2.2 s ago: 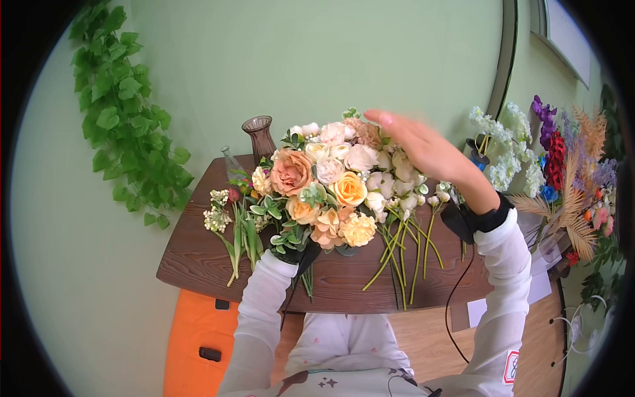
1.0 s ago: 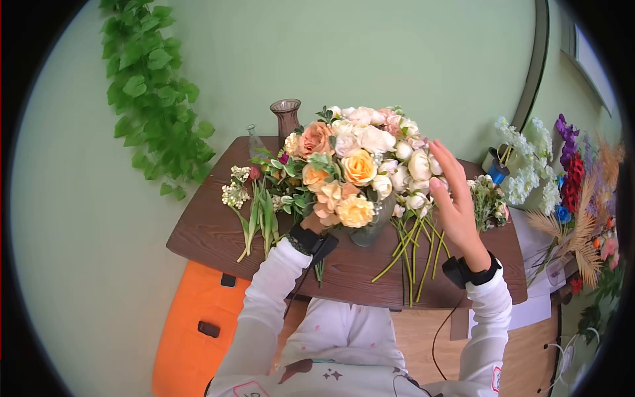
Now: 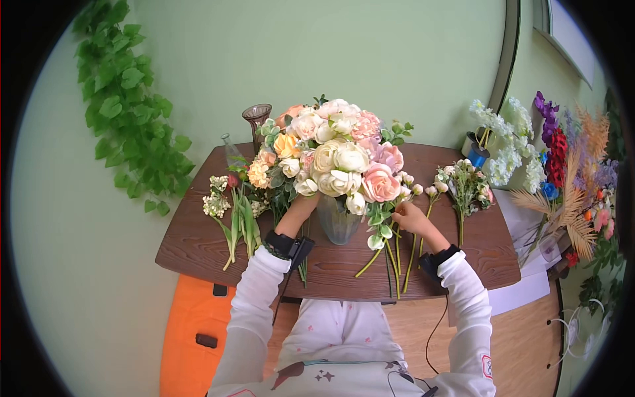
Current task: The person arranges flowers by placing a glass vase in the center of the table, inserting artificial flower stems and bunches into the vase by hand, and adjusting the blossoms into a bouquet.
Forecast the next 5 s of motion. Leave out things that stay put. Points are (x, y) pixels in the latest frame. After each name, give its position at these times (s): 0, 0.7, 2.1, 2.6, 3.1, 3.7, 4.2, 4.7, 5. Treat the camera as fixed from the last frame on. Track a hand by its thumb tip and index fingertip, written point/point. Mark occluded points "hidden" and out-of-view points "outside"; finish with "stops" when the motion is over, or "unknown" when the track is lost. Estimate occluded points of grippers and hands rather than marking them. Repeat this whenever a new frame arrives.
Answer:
blush-white peony stem with three blooms: (409, 210) (410, 194) (550, 189) (427, 176) (388, 209) (433, 177) (474, 214) (389, 223) (385, 224)
left hand: (321, 182)/(323, 167) (315, 185)/(315, 172) (338, 196)/(336, 176) (331, 178)/(328, 160) (332, 188)/(328, 172) (331, 215)/(330, 206) (336, 206)/(351, 195) (358, 205)/(355, 189) (382, 200)/(372, 172)
right hand: (393, 214)/(397, 211) (403, 189)/(404, 186) (551, 174)/(535, 172) (411, 162)/(399, 147) (379, 182)/(381, 171) (416, 147)/(402, 149) (429, 164)/(415, 167) (377, 200)/(386, 161) (372, 207)/(387, 174)

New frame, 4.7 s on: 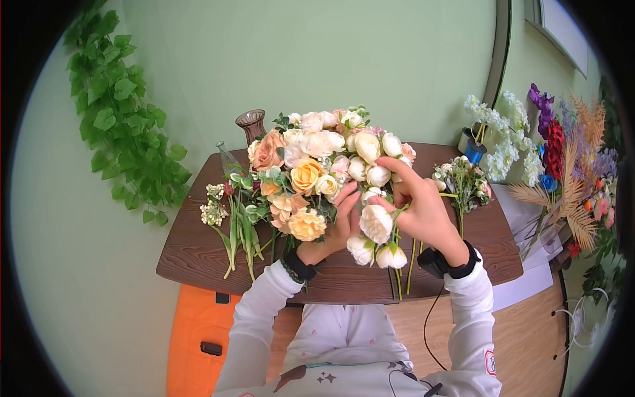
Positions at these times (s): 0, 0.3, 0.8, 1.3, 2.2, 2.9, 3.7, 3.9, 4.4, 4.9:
blush-white peony stem with three blooms: (387, 226) (383, 227) (386, 228) (383, 228) (491, 136) (494, 151) (381, 127) (389, 115) (359, 140) (367, 175)
left hand: (355, 208)/(352, 192) (380, 203)/(367, 175) (371, 178)/(378, 150) (356, 172)/(361, 159) (356, 221)/(367, 214) (359, 218)/(364, 212) (351, 217)/(357, 210) (345, 217)/(349, 206) (342, 224)/(346, 214) (339, 235)/(326, 240)
right hand: (373, 203)/(381, 163) (369, 210)/(383, 176) (378, 202)/(383, 183) (376, 202)/(381, 182) (490, 140)/(462, 156) (487, 135)/(453, 140) (373, 149)/(362, 116) (371, 141)/(371, 128) (354, 158)/(353, 150) (363, 170)/(362, 153)

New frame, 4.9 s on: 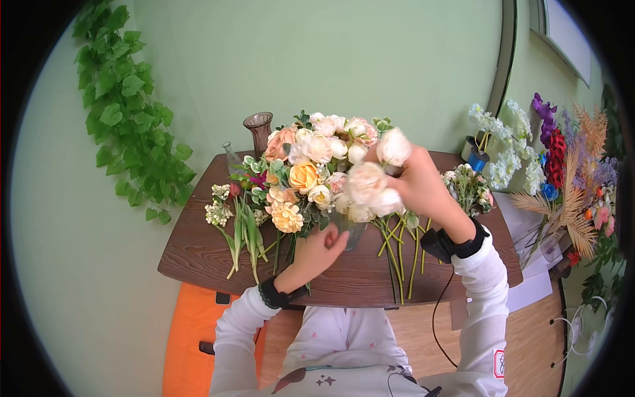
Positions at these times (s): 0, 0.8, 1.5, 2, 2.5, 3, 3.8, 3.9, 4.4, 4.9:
right hand: (372, 176)/(371, 159) (341, 208)/(327, 172) (379, 183)/(376, 165) (370, 154)/(356, 129) (354, 135)/(336, 112) (356, 155)/(353, 150) (399, 142)/(385, 133) (394, 147)/(381, 136) (391, 147)/(380, 137) (393, 148)/(386, 121)

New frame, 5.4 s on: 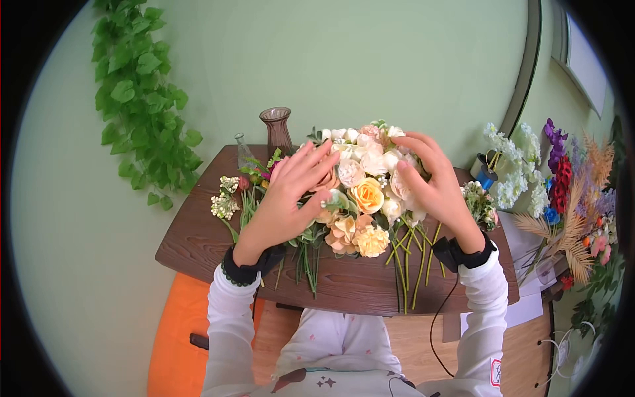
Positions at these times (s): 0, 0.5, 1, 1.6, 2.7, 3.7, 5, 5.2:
white flower stem with small buds: (412, 250) (412, 250) (412, 250) (412, 250) hidden hidden (534, 211) (534, 212)
left hand: (333, 192)/(335, 155) (332, 225)/(331, 177) (324, 205)/(336, 157) (259, 175)/(273, 162) (345, 233)/(346, 209) (352, 219)/(352, 198) (364, 211)/(362, 194) (373, 204)/(371, 187)
right hand: (402, 166)/(399, 142) (403, 167)/(397, 141) (418, 138)/(407, 117) (457, 147)/(441, 136) unknown

